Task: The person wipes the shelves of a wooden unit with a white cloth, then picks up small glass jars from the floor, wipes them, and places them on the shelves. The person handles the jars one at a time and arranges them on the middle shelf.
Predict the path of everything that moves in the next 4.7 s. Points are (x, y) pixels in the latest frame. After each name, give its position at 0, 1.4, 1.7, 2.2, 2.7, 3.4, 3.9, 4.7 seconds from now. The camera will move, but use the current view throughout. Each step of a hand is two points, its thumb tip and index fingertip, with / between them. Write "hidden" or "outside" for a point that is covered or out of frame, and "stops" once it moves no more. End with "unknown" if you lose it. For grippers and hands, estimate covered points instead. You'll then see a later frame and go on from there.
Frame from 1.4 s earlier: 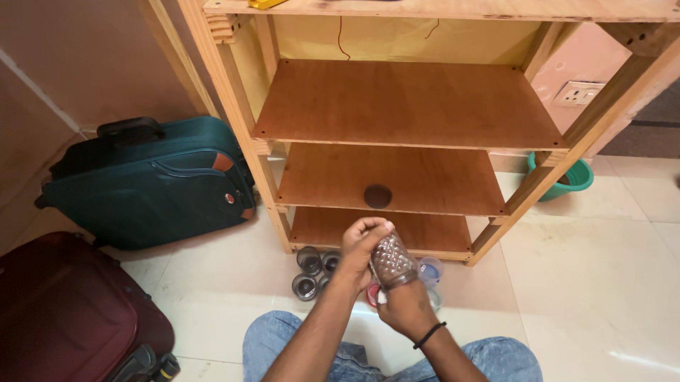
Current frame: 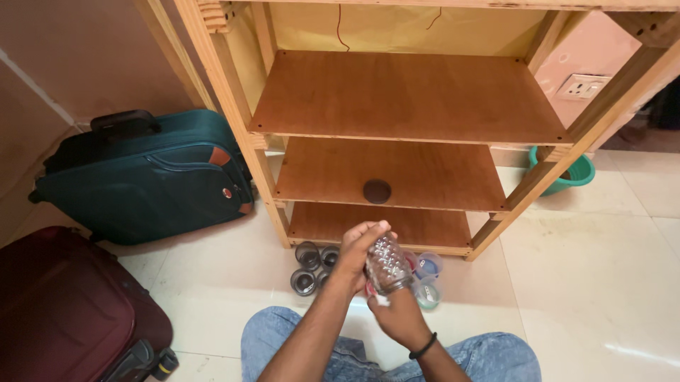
textured glass jar: (388, 263) (379, 257) (384, 261) (394, 266) (401, 264) (398, 270) (386, 275) (338, 252)
white cloth: (381, 300) (377, 315) (386, 308) (395, 307) (404, 305) (394, 312) (386, 313) (383, 324)
left hand: (382, 223)/(387, 228) (363, 222)/(373, 228) (370, 224)/(377, 223) (375, 229)/(389, 228) (374, 232)/(389, 230) (373, 239)/(381, 243) (374, 246)/(382, 245) (313, 244)/(338, 243)
right hand: (370, 301)/(369, 264) (383, 315)/(377, 293) (368, 320)/(369, 295) (392, 307)/(382, 275) (385, 310)/(385, 277) (387, 313)/(385, 295) (373, 316)/(369, 281) (379, 325)/(386, 296)

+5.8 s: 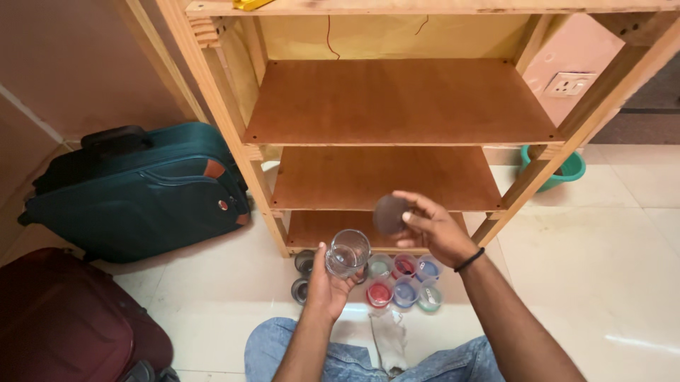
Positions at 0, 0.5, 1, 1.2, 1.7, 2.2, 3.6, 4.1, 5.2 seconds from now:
textured glass jar: (346, 254) (365, 248) (361, 257) (361, 263) (364, 280) (367, 284) (382, 296) (372, 303) (379, 306)
dark round jar lid: (390, 214) (392, 248) (390, 264) (391, 274) (390, 294) (393, 304) (418, 327) (399, 344) (412, 333)
left hand: (321, 245)/(347, 247) (340, 235)/(353, 238) (341, 238)/(352, 242) (357, 246)/(352, 238) (355, 254)/(362, 257) (353, 255)/(366, 263) (370, 273)/(369, 266) (362, 277)/(372, 277) (372, 301)/(367, 273)
right hand: (407, 217)/(398, 198) (386, 257)/(384, 221) (386, 286)/(377, 254) (381, 294)/(383, 261) (378, 311)/(379, 283) (387, 320)/(379, 298) (389, 323)/(403, 286) (388, 343)/(388, 316) (398, 334)/(405, 297)

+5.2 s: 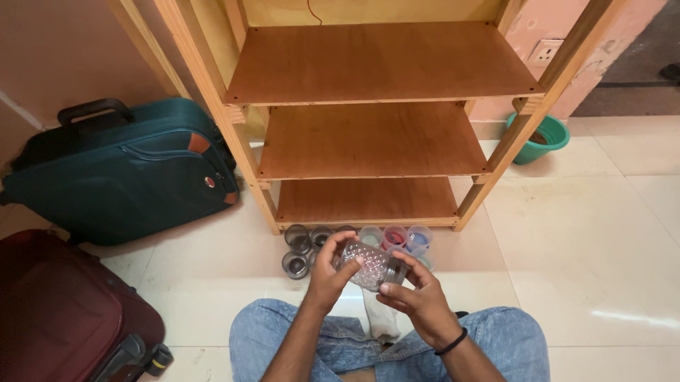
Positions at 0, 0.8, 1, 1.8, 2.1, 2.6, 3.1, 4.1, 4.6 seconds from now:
dark round jar lid: (395, 274) (393, 275) (385, 279) (400, 265) (385, 273) (398, 269) (397, 274) (386, 285) (386, 278)
left hand: (360, 260)/(354, 235) (349, 248)/(357, 244) (354, 248)/(361, 250) (361, 256)/(359, 231) (348, 238)/(363, 246) (352, 253)/(356, 229) (360, 251)/(359, 234) (354, 248)/(366, 257) (347, 244)/(362, 248)
right hand: (386, 289)/(392, 257) (382, 298)/(386, 261) (378, 303)/(374, 272) (388, 278)/(396, 247) (388, 294)/(374, 274) (382, 285)/(395, 247) (379, 288)/(392, 253) (388, 309)/(374, 287) (381, 300)/(378, 274)

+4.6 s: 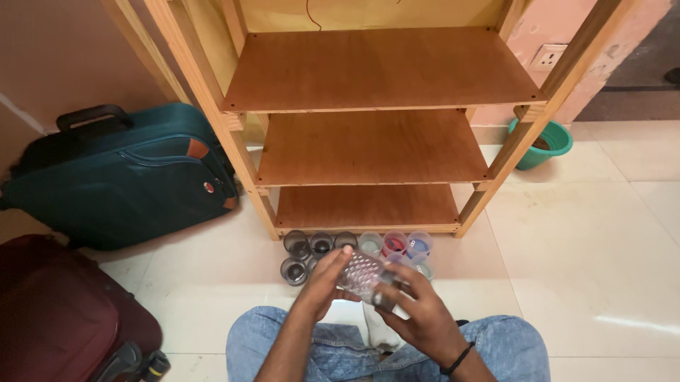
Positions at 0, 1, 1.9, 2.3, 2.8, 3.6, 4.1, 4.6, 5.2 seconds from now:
textured glass jar: (361, 275) (364, 252) (360, 266) (370, 255) (371, 253) (364, 258) (366, 260) (364, 263) (360, 264)
dark round jar lid: (386, 288) (392, 257) (382, 272) (398, 263) (400, 258) (388, 264) (394, 267) (388, 270) (381, 267)
left hand: (347, 252)/(361, 256) (347, 248)/(346, 226) (346, 240)/(362, 246) (352, 249)/(352, 231) (358, 251)/(349, 222) (344, 239)/(354, 233) (350, 251)/(352, 229) (346, 244)/(354, 239) (341, 239)/(355, 244)
right hand: (380, 310)/(377, 284) (378, 273)/(387, 242) (384, 296)/(369, 281) (381, 283)/(392, 243) (385, 271)/(392, 240) (380, 288)/(384, 252) (380, 286)/(386, 246) (373, 296)/(377, 262) (379, 296)/(379, 250)

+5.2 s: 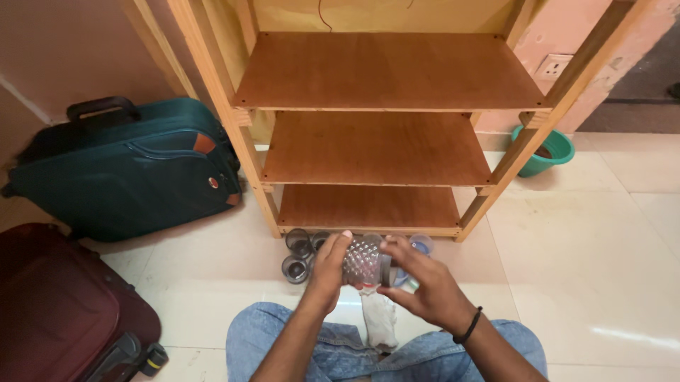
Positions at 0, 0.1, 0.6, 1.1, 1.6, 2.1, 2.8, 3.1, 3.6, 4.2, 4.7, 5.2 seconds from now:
textured glass jar: (363, 261) (360, 265) (368, 258) (372, 261) (381, 260) (390, 261) (364, 211) (273, 91) (267, 67) stops
dark round jar lid: (386, 263) (384, 272) (393, 260) (396, 263) (409, 262) (418, 259) (365, 187) (270, 68) (262, 47) stops
left hand: (345, 235)/(359, 241) (347, 236)/(364, 250) (348, 228)/(361, 233) (355, 234)/(360, 236) (368, 237)/(360, 234) (370, 244)/(378, 242) (385, 233)/(352, 193) (304, 115)/(252, 85) (284, 95)/(253, 68) (274, 96)/(250, 75) (278, 96)/(251, 80) (290, 110)/(258, 80)
right hand: (383, 292)/(384, 247) (394, 292)/(374, 265) (393, 296)/(391, 245) (394, 294)/(395, 235) (401, 286)/(403, 232) (411, 259)/(413, 233) (387, 210)/(400, 159) (388, 145)/(395, 95) stops

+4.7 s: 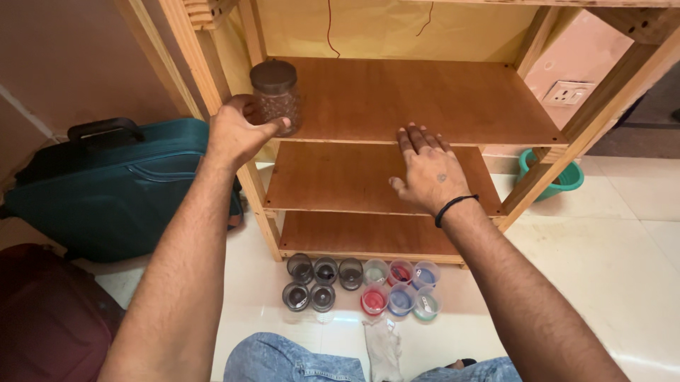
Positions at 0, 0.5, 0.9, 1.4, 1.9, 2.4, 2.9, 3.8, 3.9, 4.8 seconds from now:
textured glass jar: (276, 99) (277, 100) (285, 114) stops
white cloth: (382, 349) (382, 349) (382, 349) (382, 349) (382, 349) (382, 349) (382, 349) (382, 349) (382, 349) (370, 361)
textured glass jar: (322, 297) (322, 297) (322, 297) (322, 297) (322, 297) (322, 297) (330, 298) (349, 310) (343, 304) (354, 313)
left hand: (285, 124)/(258, 105) (296, 138)/(265, 106) (297, 164)/(237, 125) (359, 316)/(342, 295) (350, 323)/(335, 308) (341, 317)/(328, 297) (344, 325)/(338, 307) (319, 310)/(312, 300) (320, 308)/(314, 299) (364, 331)/(346, 294)
right hand: (394, 181)/(405, 129) (394, 181)/(406, 129) (396, 181)/(406, 129) (392, 197)/(405, 148) (396, 339)/(404, 310) (395, 353)/(399, 329) (392, 354)/(395, 334) (341, 328)/(348, 294) (341, 327)/(347, 293) (374, 314)/(355, 326)

